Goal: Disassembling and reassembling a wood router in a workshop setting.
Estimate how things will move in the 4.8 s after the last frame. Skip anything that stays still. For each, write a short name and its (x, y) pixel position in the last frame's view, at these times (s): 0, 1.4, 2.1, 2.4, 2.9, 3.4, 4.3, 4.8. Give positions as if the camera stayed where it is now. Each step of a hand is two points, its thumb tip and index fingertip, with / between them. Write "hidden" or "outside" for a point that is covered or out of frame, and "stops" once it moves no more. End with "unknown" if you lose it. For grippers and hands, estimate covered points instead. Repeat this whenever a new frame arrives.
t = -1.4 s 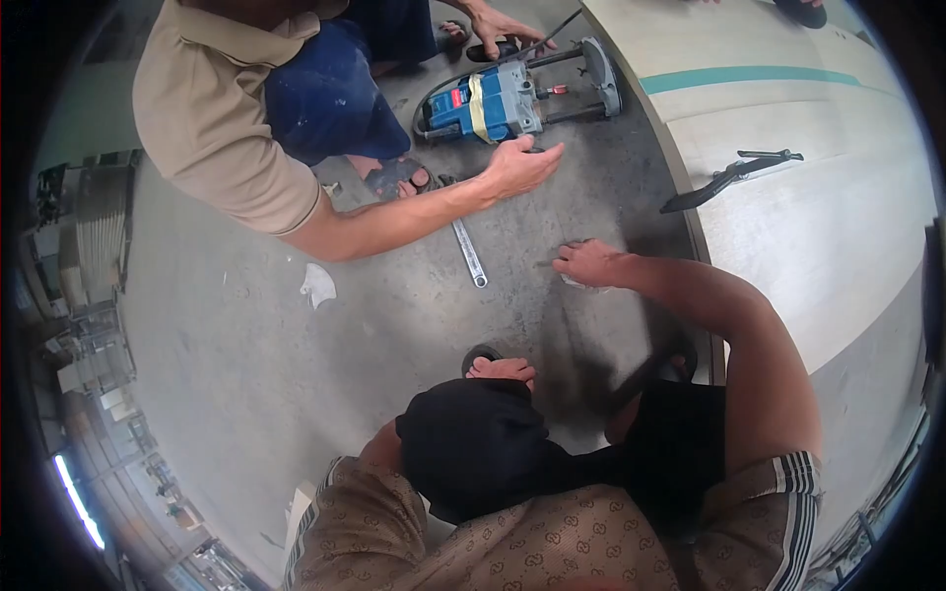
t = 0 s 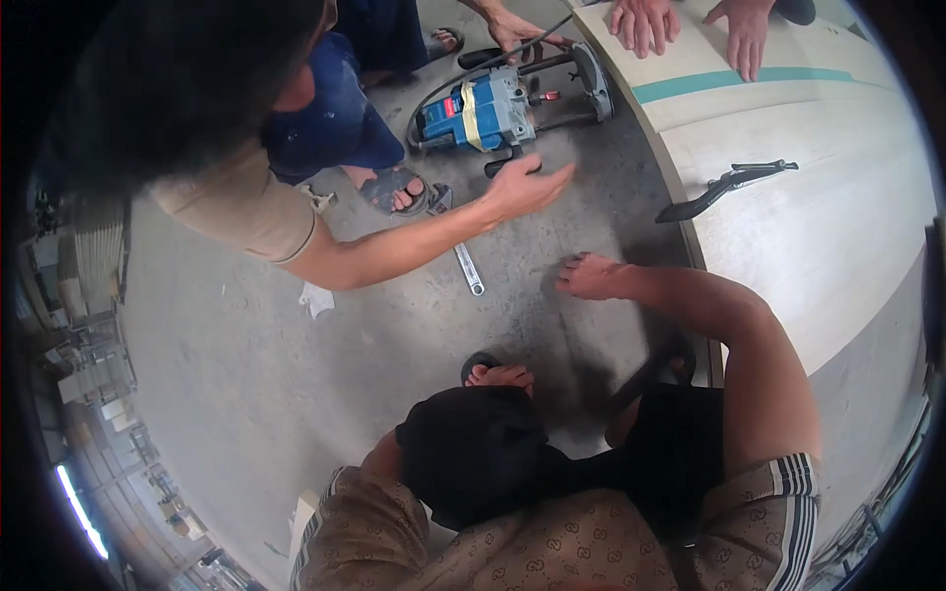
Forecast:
small brass nut: hidden hidden hidden hidden hidden (468, 239) (659, 121) (665, 166)
left hand: (469, 372)/(475, 378) (519, 382)/(517, 379) (522, 373)/(520, 371) (396, 177)/(393, 177) (381, 141)/(376, 137) (469, 244)/(451, 235) (667, 144)/(648, 122) (677, 190)/(650, 177)
right hand: (576, 295)/(566, 286) (581, 294)/(573, 289) (588, 293)/(579, 287) (601, 314)/(590, 301) (604, 357)/(594, 342) (508, 264)/(508, 253) (672, 130)/(659, 114) (673, 164)/(670, 160)

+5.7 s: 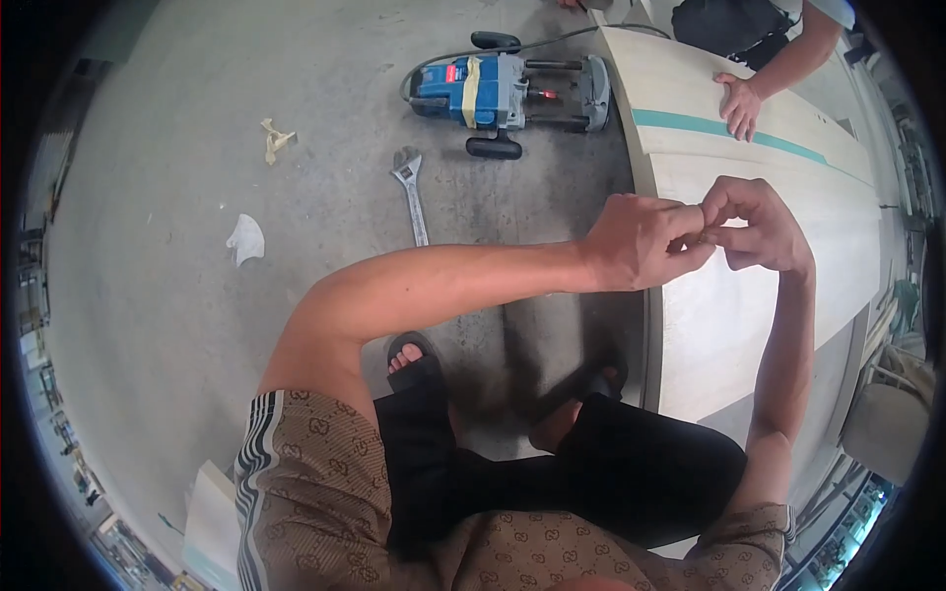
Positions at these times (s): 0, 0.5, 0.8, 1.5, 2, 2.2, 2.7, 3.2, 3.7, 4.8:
small brass nut: (704, 232) (709, 214) (723, 193) hidden hidden hidden hidden hidden hidden hidden
left hand: (705, 248)/(682, 239) (703, 242)/(687, 234) (700, 248)/(686, 247) (582, 296)/(577, 292) (333, 131)/(326, 123) (324, 132)/(317, 121) (321, 140)/(315, 128) (322, 142)/(317, 131) (324, 141)/(319, 131) (327, 122)/(322, 122)
right hand: (708, 236)/(712, 225) (725, 224)/(726, 206) (726, 205)/(730, 188) (723, 170)/(722, 154) (711, 184)/(716, 173) (729, 184)/(736, 177) (729, 186)/(735, 187) (736, 188)/(739, 190) (741, 186)/(745, 189) (726, 132)/(727, 137)

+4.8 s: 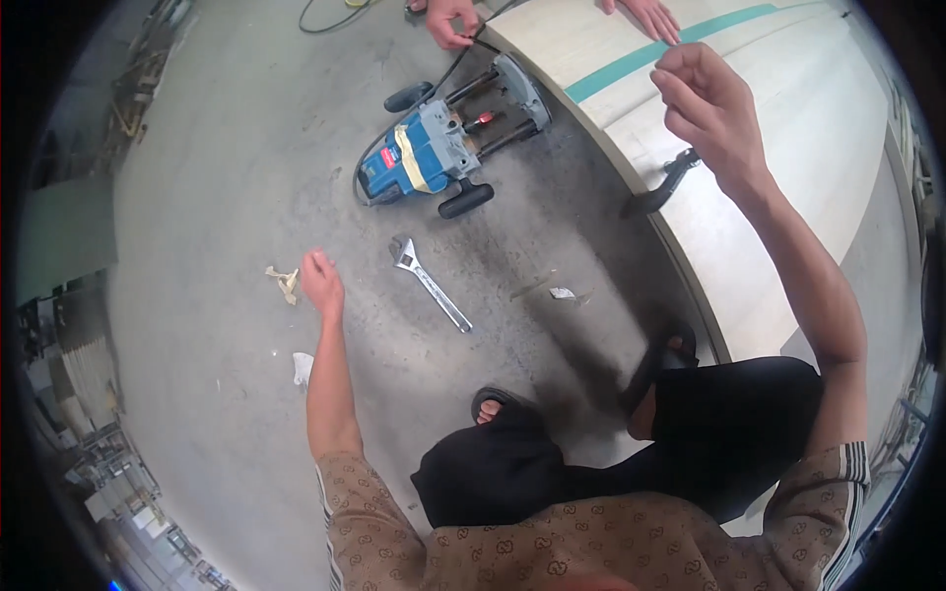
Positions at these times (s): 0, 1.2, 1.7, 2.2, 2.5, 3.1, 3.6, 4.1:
small brass nut: hidden hidden (581, 292) (543, 277) (546, 279) (547, 295) stops
left hand: (316, 251)/(312, 250) (381, 144)/(384, 152) (370, 152)/(374, 157) (378, 145)/(384, 152) (381, 144)/(387, 151) stops
right hand: (656, 79)/(660, 82) (585, 358)/(589, 349) (583, 307)/(581, 300) (550, 295)/(546, 285) (539, 300)/(549, 277) (543, 314)/(547, 285) (544, 321)/(537, 287) (550, 309)/(540, 294)

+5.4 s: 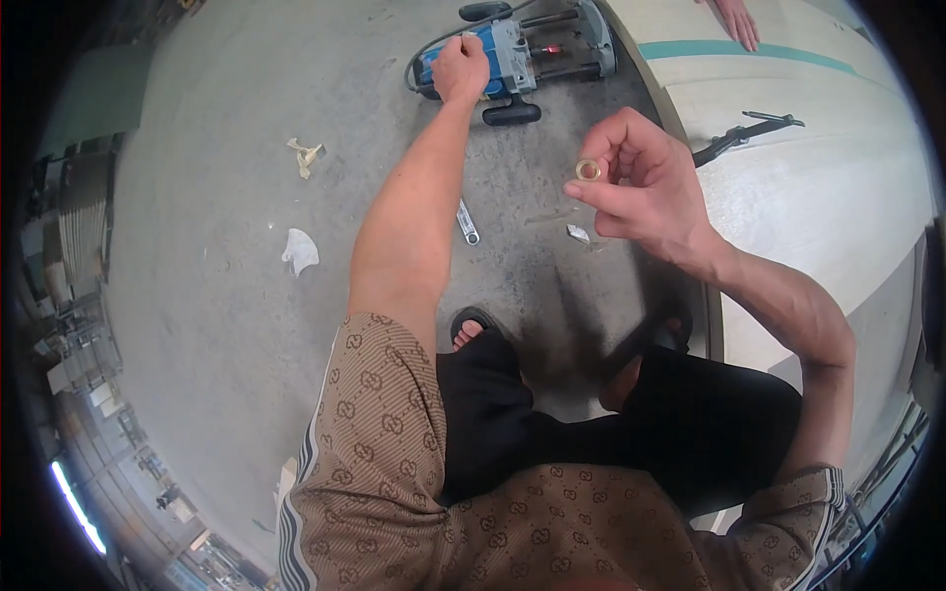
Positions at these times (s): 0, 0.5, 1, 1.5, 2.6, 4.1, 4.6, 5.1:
small brass nut: (588, 170) (595, 178) (572, 179) (540, 194) hidden hidden hidden hidden
right hand: (572, 190)/(595, 170) (574, 191)/(613, 174) (568, 203)/(574, 180) (543, 216)/(541, 200) (544, 223)/(550, 219) (627, 251)/(625, 237) (638, 237)/(640, 234) (647, 261)/(636, 243)

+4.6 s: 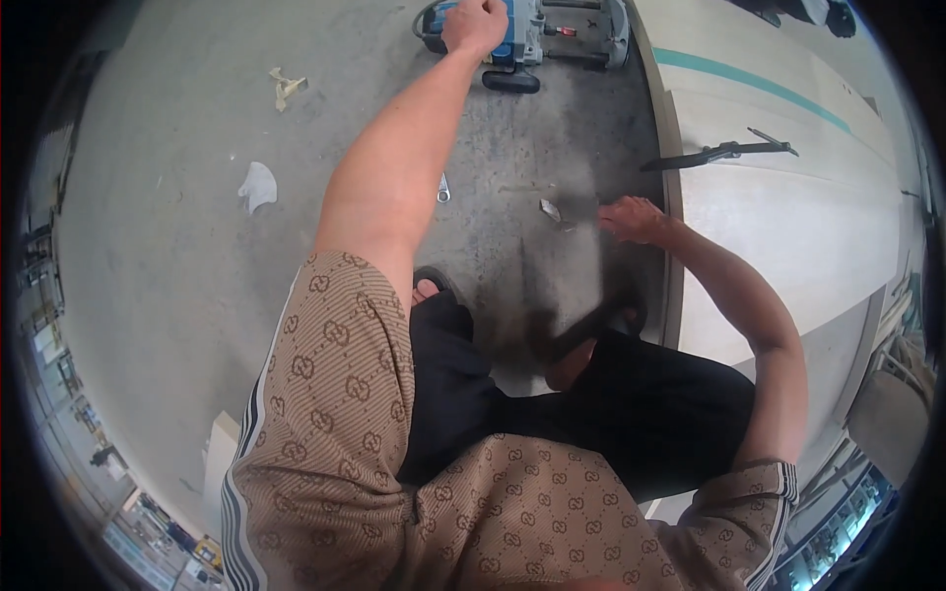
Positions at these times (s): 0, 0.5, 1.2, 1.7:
left hand: outside/(490, 6) outside/(468, 0) outside/(484, 5) (495, 1)/(487, 9)
right hand: (607, 224)/(610, 221) (610, 249)/(602, 230) (599, 229)/(599, 226) (594, 250)/(601, 245)

